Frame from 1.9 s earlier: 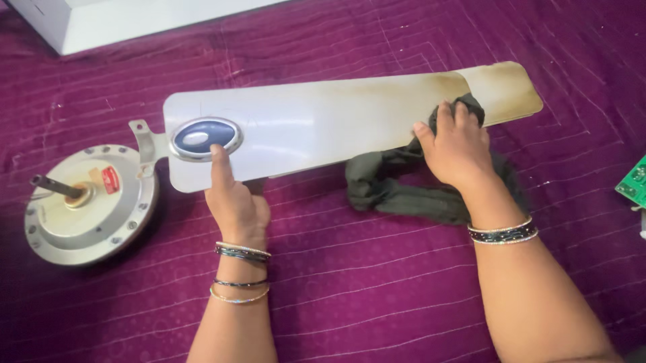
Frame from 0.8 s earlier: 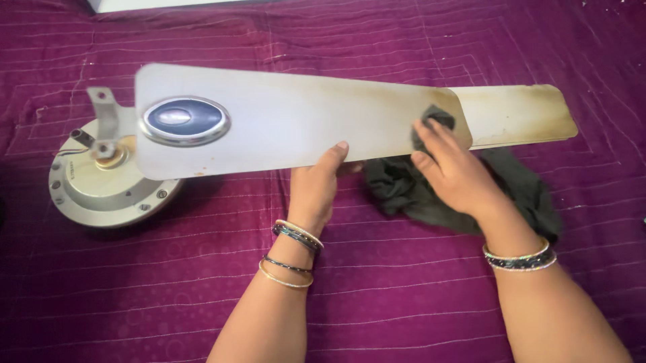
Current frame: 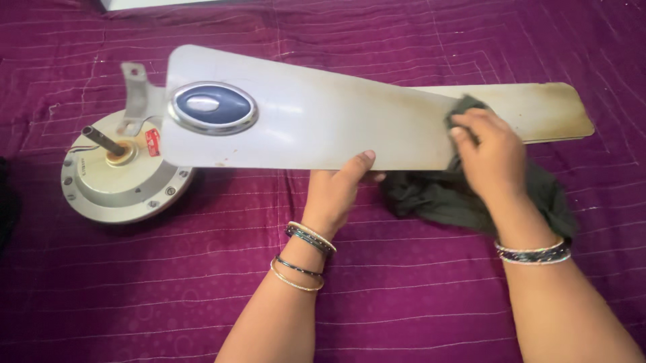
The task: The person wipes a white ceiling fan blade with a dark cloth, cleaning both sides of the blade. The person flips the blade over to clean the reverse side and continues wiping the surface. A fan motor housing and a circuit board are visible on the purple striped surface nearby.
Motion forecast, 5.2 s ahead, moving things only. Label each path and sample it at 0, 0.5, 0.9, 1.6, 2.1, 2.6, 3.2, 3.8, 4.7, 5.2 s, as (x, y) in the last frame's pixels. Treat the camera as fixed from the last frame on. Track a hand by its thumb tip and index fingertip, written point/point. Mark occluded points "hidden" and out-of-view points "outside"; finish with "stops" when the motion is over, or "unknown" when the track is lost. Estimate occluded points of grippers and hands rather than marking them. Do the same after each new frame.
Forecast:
white ceiling fan blade with blue oval emblem: (323, 119) (312, 119) (310, 119) (317, 119) (326, 117) (324, 114) (320, 113) (319, 114) (323, 121) (290, 116)
dark green cloth: (454, 189) (436, 186) (417, 188) (426, 187) (458, 181) (456, 184) (443, 192) (443, 190) (456, 188) (448, 193)
left hand: (368, 150)/(371, 141) (353, 143)/(357, 132) (353, 144)/(355, 133) (353, 146)/(356, 137) (360, 147)/(363, 137) (367, 151)/(370, 148) (371, 153)/(373, 154) (364, 149)/(363, 140) (355, 145)/(356, 135) (326, 136)/(329, 130)
right hand: (454, 131)/(458, 118) (412, 150)/(424, 113) (386, 126)/(393, 93) (400, 130)/(402, 93) (447, 98)/(460, 77) (447, 96)/(455, 67) (415, 121)/(426, 72) (408, 124)/(423, 79) (418, 147)/(450, 99) (394, 163)/(424, 95)

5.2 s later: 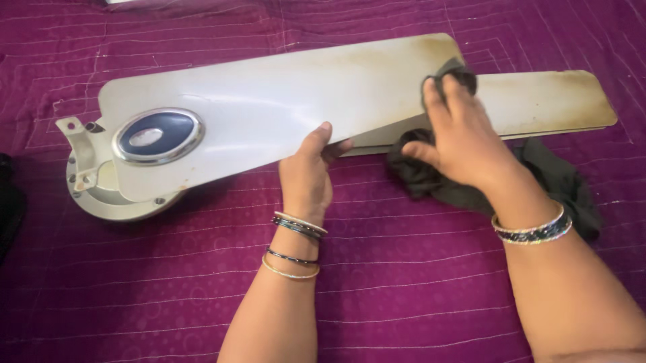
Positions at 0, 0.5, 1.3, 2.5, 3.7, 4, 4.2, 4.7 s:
white ceiling fan blade with blue oval emblem: (288, 107) (292, 105) (339, 97) (429, 99) (441, 99) (449, 91) (433, 103) (431, 104)
dark green cloth: (454, 184) (448, 178) (433, 173) (522, 169) (487, 181) (484, 183) (456, 178) (455, 176)
left hand: (325, 126)/(328, 121) (325, 124)/(332, 123) (337, 123)/(343, 114) (264, 139)/(280, 114) (291, 113)/(315, 103) (293, 111)/(311, 108) (290, 115)/(315, 108) (291, 116)/(321, 112)
right hand: (397, 153)/(427, 81) (384, 167)/(405, 92) (417, 103)/(406, 89) (596, 66)/(607, 50) (369, 153)/(361, 116) (398, 101)/(396, 69) (332, 153)/(324, 112) (321, 156)/(307, 116)

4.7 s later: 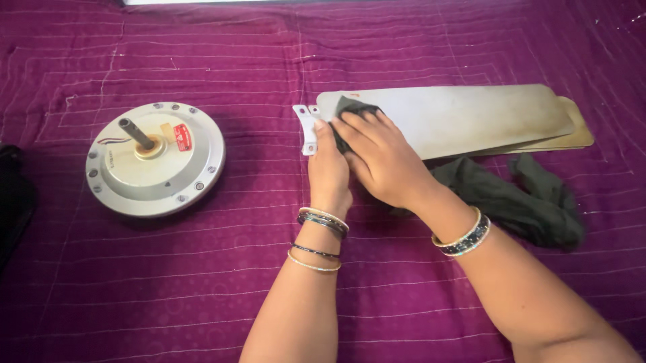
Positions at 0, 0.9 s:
white ceiling fan blade with blue oval emblem: (444, 121) (468, 125)
dark green cloth: (469, 184) (497, 190)
left hand: (317, 123)/(341, 122) (354, 137)/(321, 112)
right hand: (346, 160)/(337, 123) (397, 170)/(385, 127)

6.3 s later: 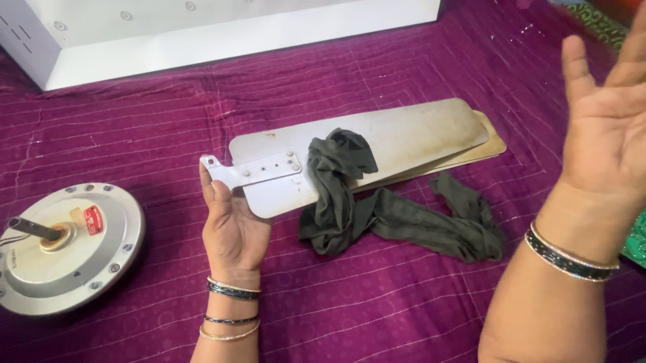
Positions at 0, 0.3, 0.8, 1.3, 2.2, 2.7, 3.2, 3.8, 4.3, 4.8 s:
white ceiling fan blade with blue oval emblem: (371, 146) (379, 144) (379, 145) (381, 144) (366, 150) (354, 160) (350, 161) (348, 157) (350, 157) (358, 153)
dark green cloth: (378, 207) (378, 207) (378, 207) (378, 207) (378, 207) (358, 216) (341, 224) (342, 223) (341, 224) (397, 214)
left hand: (213, 184)/(206, 157) (211, 187)/(204, 159) (211, 187)/(206, 161) (213, 184)/(215, 159) (215, 185)/(230, 158) (220, 187)/(230, 160) (222, 186)/(230, 158) (224, 186)/(243, 160) (220, 188)/(246, 158) (243, 188)/(261, 157)
right hand: outside outside (595, 77)/(620, 51) outside (387, 131)/(375, 115) (321, 182)/(321, 144) (305, 182)/(295, 151) (312, 176)/(297, 166) (317, 190)/(306, 185) (288, 162)/(267, 143)

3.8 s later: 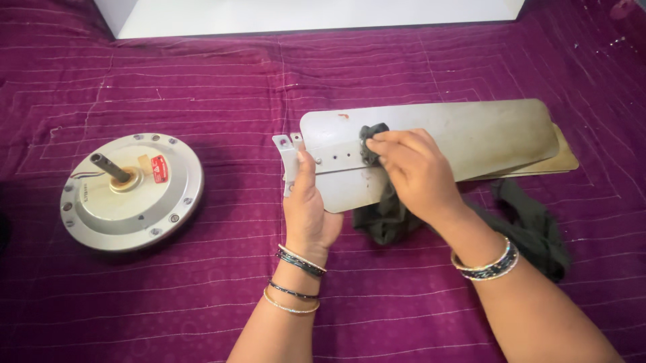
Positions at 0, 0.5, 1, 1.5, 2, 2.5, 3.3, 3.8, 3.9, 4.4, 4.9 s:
white ceiling fan blade with blue oval emblem: (429, 144) (432, 144) (444, 141) (444, 142) (419, 148) (419, 146) (402, 136) (377, 151) (380, 152) (385, 153) (377, 149)
dark green cloth: (399, 212) (399, 212) (468, 211) (468, 210) (446, 211) (441, 213) (473, 214) (470, 211) (434, 221) (428, 220) (468, 211)
left hand: (298, 152)/(317, 130) (295, 153)/(320, 128) (319, 157)/(336, 130) (311, 155)/(326, 128) (284, 148)/(312, 128) (283, 149)/(309, 131) (336, 173)/(344, 138) (330, 162)/(326, 143) stops
right hand: (384, 158)/(372, 145) (389, 173)/(380, 165) (371, 138)/(355, 114) (349, 173)/(362, 113) (333, 223)/(350, 159) (329, 264)/(340, 175) (409, 160)/(407, 127) (375, 178)/(386, 133) (390, 161)/(409, 125) (391, 169)/(410, 130) (363, 199)/(370, 148)

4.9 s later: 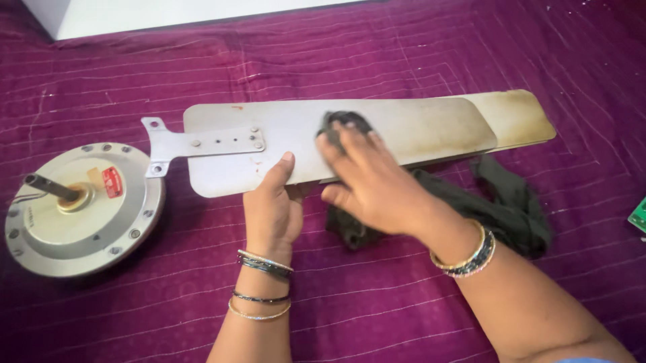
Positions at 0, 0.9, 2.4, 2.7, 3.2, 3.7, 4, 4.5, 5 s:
dark green cloth: (439, 192) (442, 182) (417, 190) (422, 187) (404, 201) (416, 193) (388, 214) (431, 198) (450, 194)
right hand: (327, 194)/(330, 139) (421, 120)/(440, 95) (381, 127)/(386, 97) (396, 122)/(403, 97) (361, 144)/(360, 111) (382, 130)/(394, 100) (342, 176)/(345, 128) (330, 207)/(331, 145) (370, 158)/(350, 125)

